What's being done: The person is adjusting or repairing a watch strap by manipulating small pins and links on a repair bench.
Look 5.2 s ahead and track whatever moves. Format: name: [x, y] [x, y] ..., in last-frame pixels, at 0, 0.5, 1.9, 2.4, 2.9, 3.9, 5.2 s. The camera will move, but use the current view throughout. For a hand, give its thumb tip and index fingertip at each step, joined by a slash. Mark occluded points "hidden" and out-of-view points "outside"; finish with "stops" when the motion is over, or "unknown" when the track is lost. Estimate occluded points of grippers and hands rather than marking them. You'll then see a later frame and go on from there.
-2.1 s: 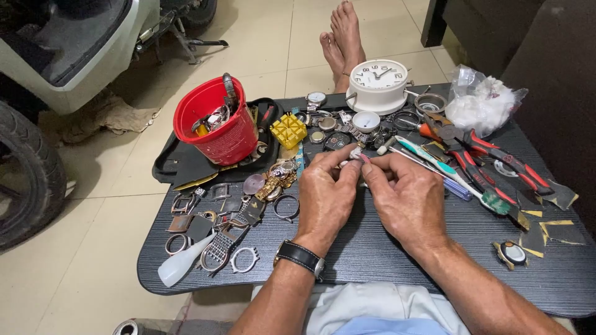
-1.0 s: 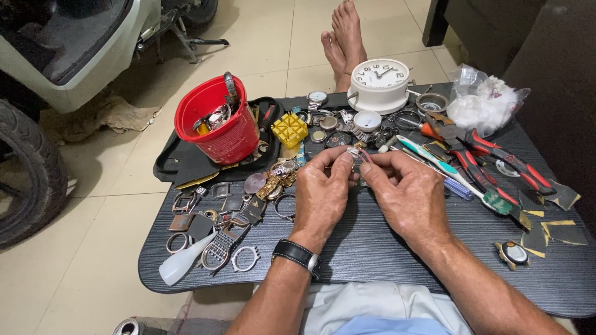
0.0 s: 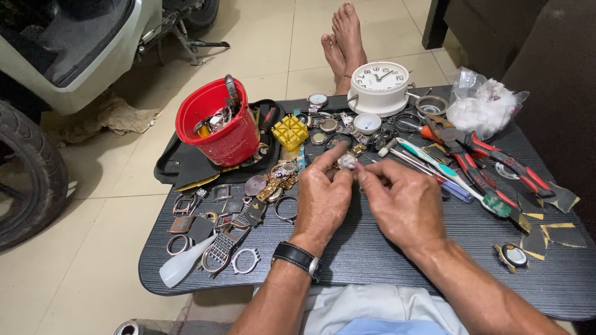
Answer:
metal tweezers: [360, 167] [363, 163] [362, 174] [360, 174] [366, 179] stops
left hand: [345, 173]/[343, 147] [350, 177]/[345, 149] [346, 160]/[346, 146] [347, 161]/[342, 148] [341, 159]/[337, 148] stops

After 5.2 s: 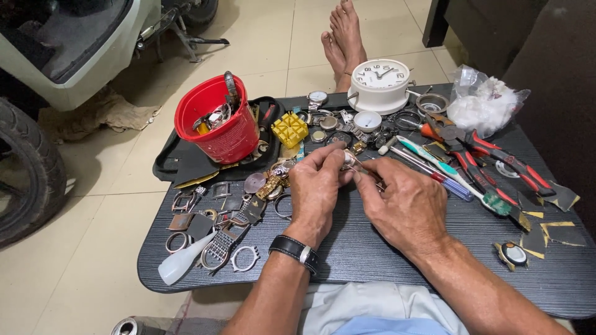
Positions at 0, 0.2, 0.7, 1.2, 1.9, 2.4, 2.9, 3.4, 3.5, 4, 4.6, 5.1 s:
metal tweezers: [368, 172] [368, 172] [362, 164] [362, 165] [362, 166] [363, 164] [362, 165] [362, 168] [362, 168] [366, 160] [368, 161] [363, 162]
left hand: [341, 153]/[342, 144] [342, 153]/[344, 145] [338, 160]/[342, 143] [343, 156]/[348, 146] [347, 161]/[351, 151] [347, 167]/[340, 142] [334, 158]/[336, 143] [337, 160]/[338, 143] stops
right hand: [362, 171]/[362, 168] [358, 173]/[363, 166] [367, 171]/[367, 169] [367, 170]/[363, 170] [363, 170]/[362, 169] [365, 169]/[363, 167] [368, 170]/[365, 167] [364, 171]/[362, 168] [364, 171]/[361, 168] [371, 166]/[369, 164] stops

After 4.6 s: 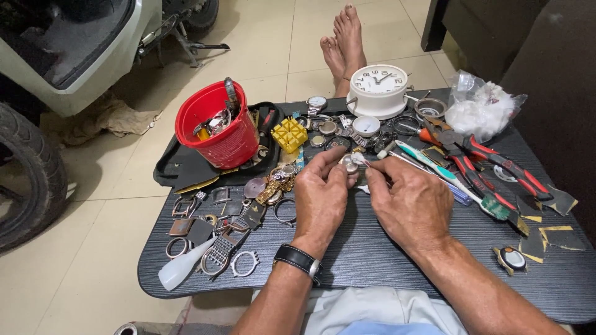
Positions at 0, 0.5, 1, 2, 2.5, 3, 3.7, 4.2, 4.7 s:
small silver watch case: [349, 165] [344, 165] [347, 166] [346, 168] [348, 169] [344, 166] [346, 164] [336, 158] [341, 163]
small white cotton wad: [358, 158] [353, 163] [350, 162] [350, 163] [352, 164] [352, 163] [349, 165] [339, 158] [344, 162]
left hand: [340, 170]/[342, 148] [340, 168]/[341, 149] [340, 167]/[343, 151] [338, 164]/[340, 150] [338, 167]/[343, 151] [340, 169]/[340, 149] [342, 159]/[340, 150] [330, 154]/[328, 147] [335, 155]/[336, 148]
right hand: [373, 172]/[371, 170] [371, 175]/[370, 172] [367, 176]/[364, 174] [366, 177]/[364, 175] [368, 176]/[366, 174] [369, 176]/[366, 174] [359, 178]/[362, 172] [368, 180]/[371, 174] [362, 179]/[363, 172]

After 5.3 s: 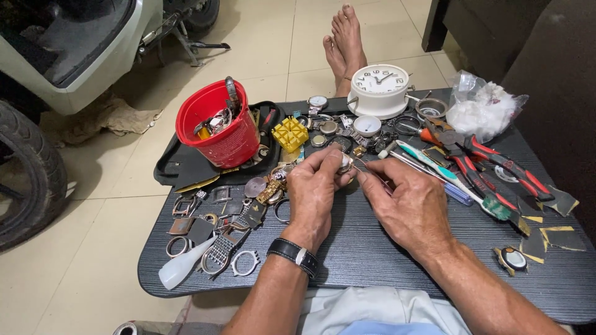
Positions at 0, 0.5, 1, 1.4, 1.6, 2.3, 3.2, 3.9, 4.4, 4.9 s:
small silver watch case: [346, 164] [351, 167] [356, 170] [344, 161] [347, 162] [346, 167] [344, 163] [344, 163] [350, 164] [354, 166]
small white cotton wad: [347, 161] [352, 165] [358, 169] [349, 162] [350, 162] [349, 165] [347, 164] [352, 161] stops
left hand: [337, 154]/[338, 147] [343, 156]/[346, 151] [347, 159]/[353, 156] [335, 159]/[340, 144] [338, 160]/[341, 146] [345, 166]/[346, 151] [342, 160]/[337, 147] [338, 167]/[342, 147] [344, 173]/[347, 148] [345, 173]/[350, 151]

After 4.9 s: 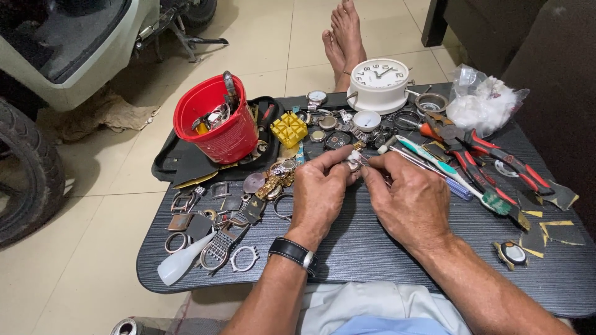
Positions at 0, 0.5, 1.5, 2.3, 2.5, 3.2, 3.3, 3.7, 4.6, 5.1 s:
left hand: [344, 170]/[349, 148] [343, 169]/[339, 141] [343, 167]/[343, 149] [340, 156]/[345, 146] [345, 155]/[348, 147] [338, 153]/[339, 145] [338, 153]/[340, 145] [348, 156]/[351, 150] [340, 169]/[341, 144] [345, 174]/[348, 146]

